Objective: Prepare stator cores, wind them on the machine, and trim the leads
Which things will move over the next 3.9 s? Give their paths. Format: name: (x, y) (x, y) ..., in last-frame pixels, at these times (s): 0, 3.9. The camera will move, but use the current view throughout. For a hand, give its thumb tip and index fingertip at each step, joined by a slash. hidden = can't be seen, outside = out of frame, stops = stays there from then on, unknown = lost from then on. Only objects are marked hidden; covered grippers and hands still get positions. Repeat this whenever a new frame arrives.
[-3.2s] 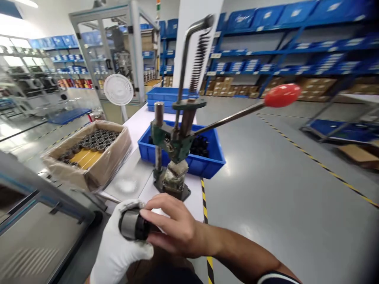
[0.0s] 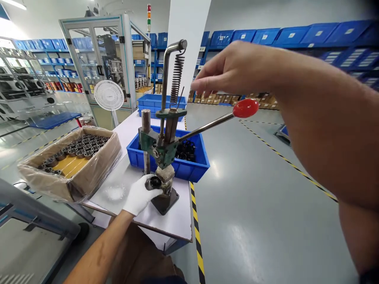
left hand: (162, 190)/(157, 177) (38, 256)/(87, 220)
right hand: (199, 91)/(206, 103) (134, 218)/(125, 213)

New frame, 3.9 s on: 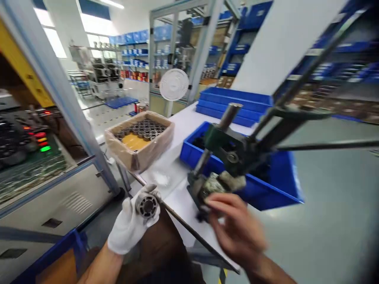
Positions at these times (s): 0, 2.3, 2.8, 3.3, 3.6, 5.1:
steel stator core: (147, 205) (175, 180) (152, 218) (155, 233) (147, 232) hidden
black plastic end cap: (203, 213) (181, 180) (145, 214) (147, 230) (138, 229) hidden
black plastic end cap: hidden hidden hidden (192, 229) (160, 233) hidden
left hand: (127, 195)/(153, 187) (181, 187)/(172, 174) (157, 241)/(158, 202) (168, 276)/(165, 213) (170, 251)/(156, 215) unknown
right hand: (206, 211)/(202, 202) (257, 157)/(258, 155) unknown

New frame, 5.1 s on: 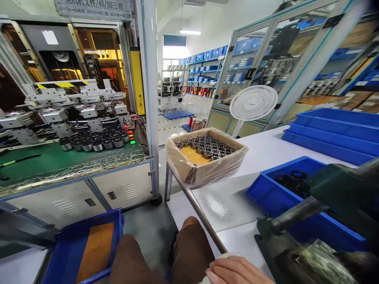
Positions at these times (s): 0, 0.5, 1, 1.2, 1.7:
steel stator core: hidden (238, 200) (325, 242) (339, 253) (338, 258)
black plastic end cap: hidden (239, 197) (328, 241) (344, 251) (345, 256)

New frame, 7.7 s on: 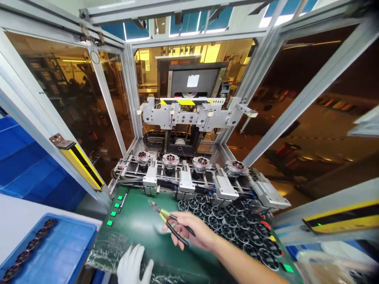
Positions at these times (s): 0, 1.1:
green and black wire cutters: (169, 221) (155, 168)
left hand: (145, 262)/(145, 249) (147, 242)/(145, 228)
right hand: (176, 219)/(166, 225) (152, 166)/(153, 168)

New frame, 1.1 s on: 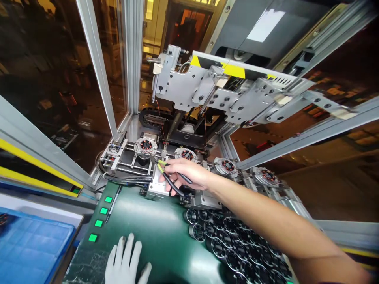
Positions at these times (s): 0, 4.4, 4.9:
green and black wire cutters: (168, 174) (355, 207) (373, 246)
right hand: (164, 172)/(163, 172) (346, 207)/(326, 204) outside/(344, 241)

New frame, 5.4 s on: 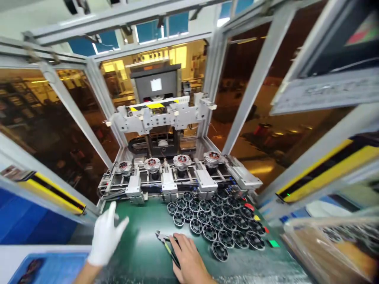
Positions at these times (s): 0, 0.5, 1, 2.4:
left hand: (126, 217)/(117, 202) (127, 174)/(124, 168) (119, 175)/(117, 172) (140, 258)/(134, 258)
right hand: (179, 265)/(168, 239) (178, 262)/(171, 243) (180, 239)/(171, 225) unknown

